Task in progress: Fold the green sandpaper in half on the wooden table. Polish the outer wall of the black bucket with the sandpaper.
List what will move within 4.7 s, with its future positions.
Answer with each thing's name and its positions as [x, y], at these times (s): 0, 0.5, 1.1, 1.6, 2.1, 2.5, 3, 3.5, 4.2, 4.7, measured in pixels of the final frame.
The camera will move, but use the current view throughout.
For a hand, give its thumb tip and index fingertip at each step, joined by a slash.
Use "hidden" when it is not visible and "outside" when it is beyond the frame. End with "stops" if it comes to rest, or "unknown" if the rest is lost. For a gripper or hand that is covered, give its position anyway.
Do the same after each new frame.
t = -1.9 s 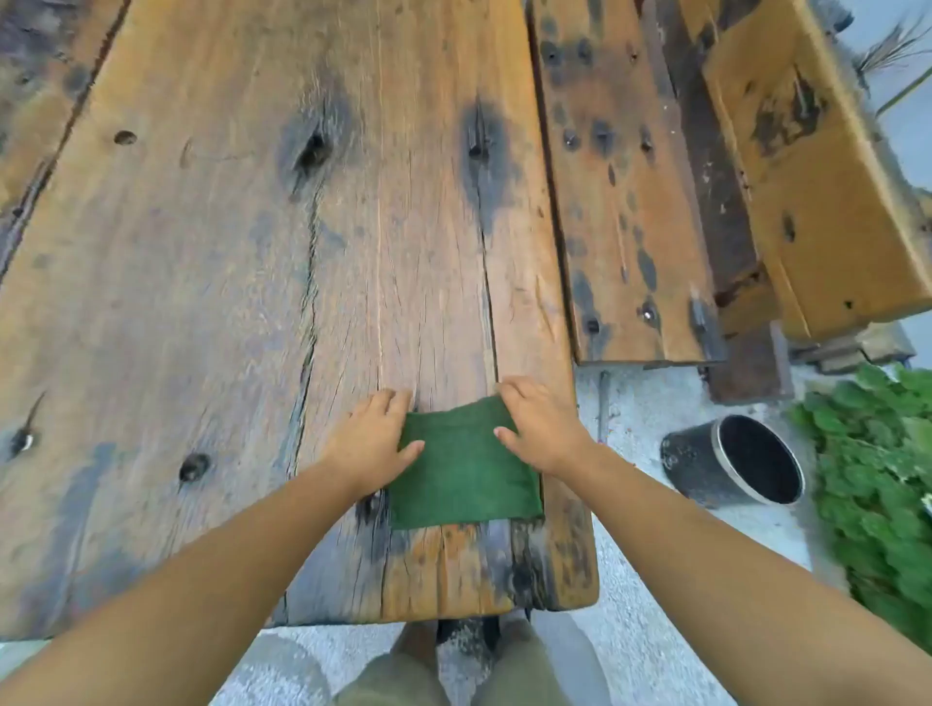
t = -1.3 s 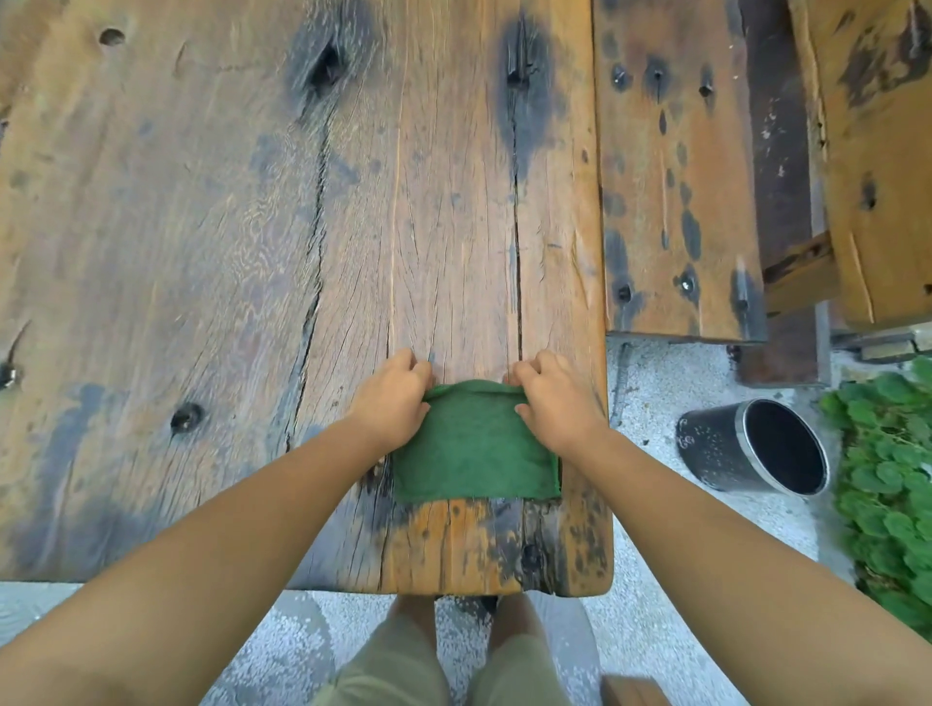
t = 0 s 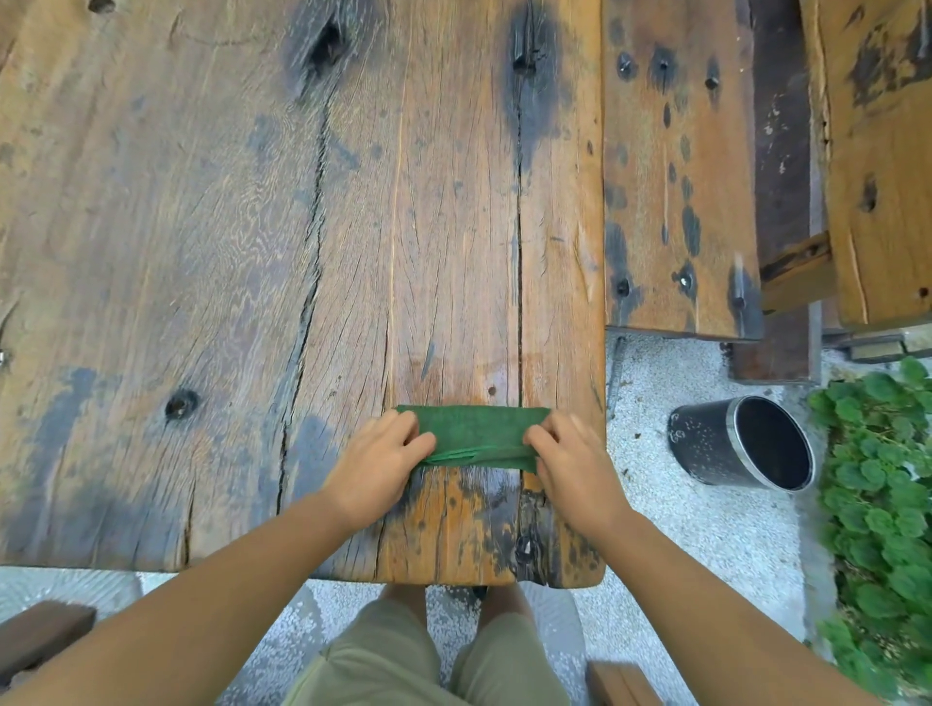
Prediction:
green sanding cloth: [475, 437] [473, 440] [470, 439] [439, 439] [429, 441] [426, 438] [433, 438] [474, 457] outside outside
left hand: [393, 459]/[416, 451] [395, 522]/[411, 470] [481, 484]/[485, 428] [470, 431]/[464, 408] [396, 434]/[399, 411] [393, 424]/[385, 412] [419, 420]/[423, 376] [471, 445]/[477, 432] outside outside
right hand: [547, 457]/[536, 445] [546, 486]/[533, 451] [534, 434]/[540, 414] [477, 438]/[483, 436] [464, 429]/[455, 419] [444, 421]/[463, 424] [443, 423]/[463, 428] [484, 444]/[494, 431] outside outside

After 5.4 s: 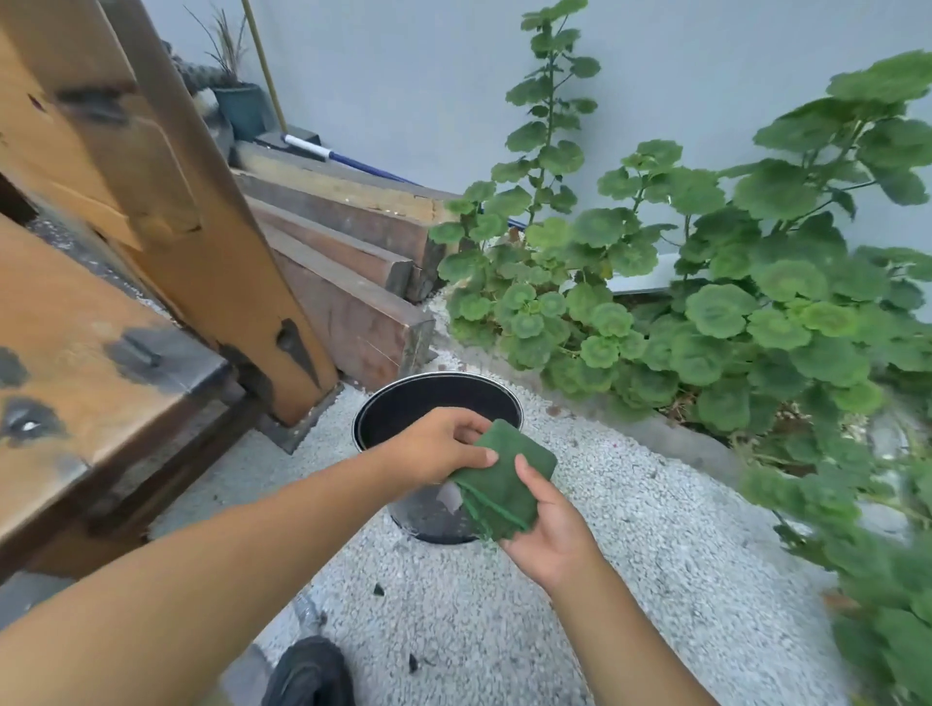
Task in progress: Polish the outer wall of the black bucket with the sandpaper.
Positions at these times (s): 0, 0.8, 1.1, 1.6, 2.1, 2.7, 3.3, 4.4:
green sanding cloth: [504, 477] [505, 471] [502, 471] [511, 466] [458, 466] [436, 468] [474, 491] [407, 480]
black bucket with silver rim: [435, 454] [435, 454] [442, 455] [432, 518] [428, 531] [425, 531] [401, 535] [414, 510]
left hand: [490, 460]/[495, 442] [438, 478]/[428, 481] [437, 474]/[419, 481] [418, 425]/[397, 445] [425, 435]/[410, 451] [405, 444]/[402, 471] [373, 460]/[366, 473] [379, 435]/[411, 456]
right hand: [511, 459]/[488, 455] [498, 461]/[491, 456] [496, 458]/[489, 451] [505, 455]/[497, 449] [454, 442]/[454, 437] [416, 453]/[448, 457] [460, 478]/[492, 479] [390, 464]/[421, 461]

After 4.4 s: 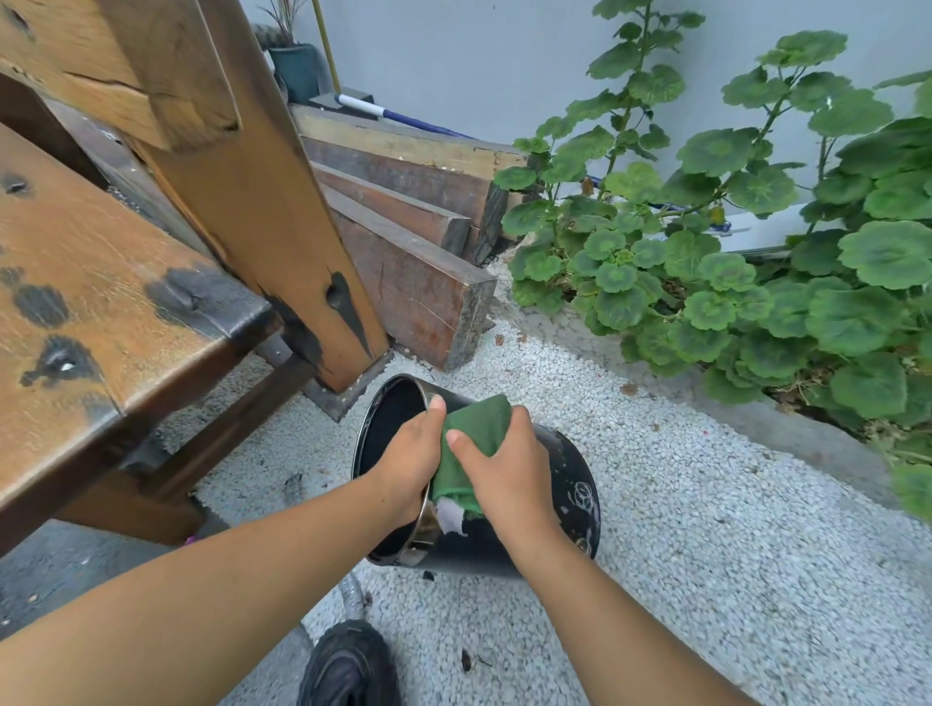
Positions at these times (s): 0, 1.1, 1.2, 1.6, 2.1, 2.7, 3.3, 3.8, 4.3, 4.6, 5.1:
green sanding cloth: [472, 450] [545, 468] [550, 467] [558, 444] [467, 438] [521, 447] [558, 462] [552, 463] [482, 432] [472, 440] [523, 443]
black bucket with silver rim: [473, 488] [455, 492] [455, 493] [463, 484] [467, 482] [463, 477] [458, 477] [449, 480] [461, 501] [462, 496] [447, 492]
left hand: [439, 395]/[475, 423] [434, 440]/[433, 429] [438, 467]/[441, 449] [434, 479]/[449, 467] [430, 388]/[466, 415] [471, 427]/[474, 430] [440, 409]/[442, 416] [415, 463]/[432, 465] [425, 391]/[447, 421] [444, 387]/[483, 432] [425, 389]/[414, 423]
right hand: [452, 429]/[488, 428] [537, 455]/[568, 451] [543, 454]/[573, 451] [551, 429]/[582, 427] [453, 417]/[488, 414] [510, 428]/[545, 430] [552, 449]/[582, 449] [546, 451]/[575, 450] [467, 406]/[496, 406] [449, 423]/[492, 414] [515, 426]/[547, 428]

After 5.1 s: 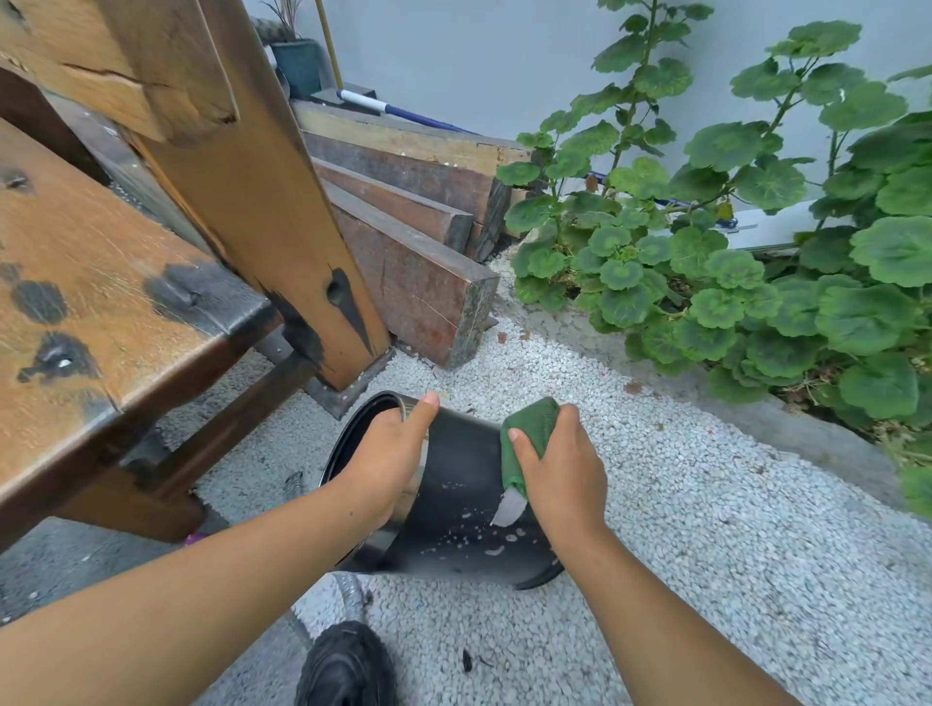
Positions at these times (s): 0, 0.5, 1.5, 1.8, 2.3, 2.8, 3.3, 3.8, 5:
green sanding cloth: [526, 443] [557, 448] [456, 432] [465, 426] [522, 450] [539, 445] [459, 445] [455, 457] [502, 433]
black bucket with silver rim: [449, 492] [447, 493] [445, 498] [441, 497] [428, 494] [432, 492] [431, 512] [435, 514] [425, 506]
left hand: [426, 387]/[415, 421] [417, 380]/[417, 420] [421, 393]/[453, 436] [423, 391]/[448, 424] [400, 396]/[370, 441] [419, 476]/[417, 469] [415, 413]/[430, 417] [421, 408]/[460, 425] [400, 442]/[409, 444]
right hand: [518, 425]/[551, 427] [551, 432]/[581, 435] [430, 424]/[479, 410] [446, 417]/[488, 400] [512, 443]/[544, 432] [536, 435]/[562, 428] [451, 426]/[475, 415] [442, 452]/[474, 425] [499, 421]/[519, 413]

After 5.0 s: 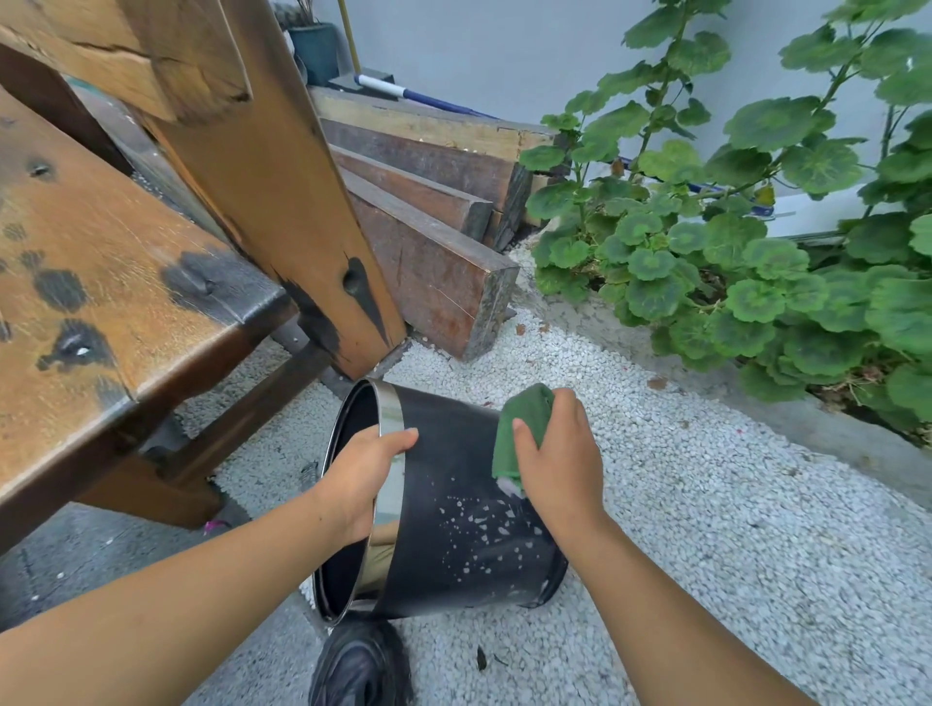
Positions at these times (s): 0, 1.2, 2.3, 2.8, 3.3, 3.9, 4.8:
green sanding cloth: [521, 429] [512, 477] [443, 477] [490, 473] [536, 484] [502, 451] [502, 455]
left hand: [416, 436]/[426, 438] [399, 398]/[383, 421] [422, 419]/[427, 435] [418, 408]/[412, 406] [427, 483]/[435, 467] [400, 447]/[400, 450] [407, 394]/[397, 399]
right hand: [518, 416]/[540, 409] [503, 473]/[528, 457] [429, 464]/[459, 443] [478, 461]/[507, 447] [530, 474]/[555, 469] [495, 433]/[518, 418] [491, 448]/[517, 427]

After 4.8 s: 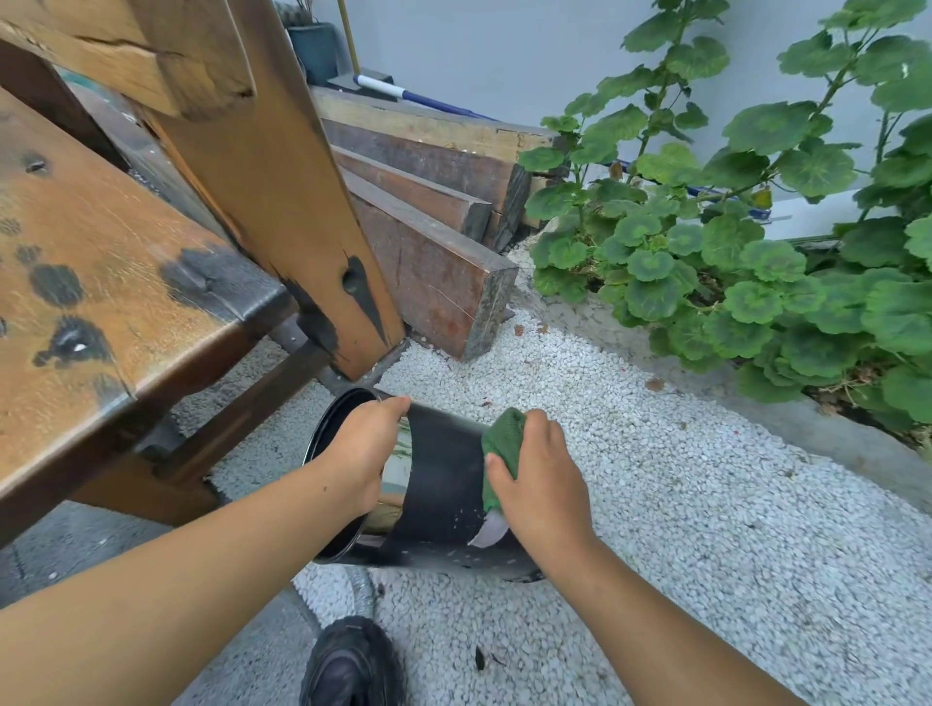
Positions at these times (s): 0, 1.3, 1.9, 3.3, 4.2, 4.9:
green sanding cloth: [502, 454] [485, 442] [481, 444] [442, 468] [527, 440] [473, 447]
black bucket with silver rim: [434, 488] [455, 486] [449, 484] [440, 512] [429, 503] [418, 499]
left hand: [408, 392]/[397, 398] [442, 405]/[446, 415] [429, 393]/[434, 405] [423, 414]/[449, 439] [412, 410]/[428, 427] [400, 422]/[394, 420]
right hand: [492, 447]/[518, 426] [479, 421]/[498, 402] [467, 433]/[497, 414] [431, 451]/[451, 430] [516, 427]/[540, 424] [459, 432]/[482, 411]

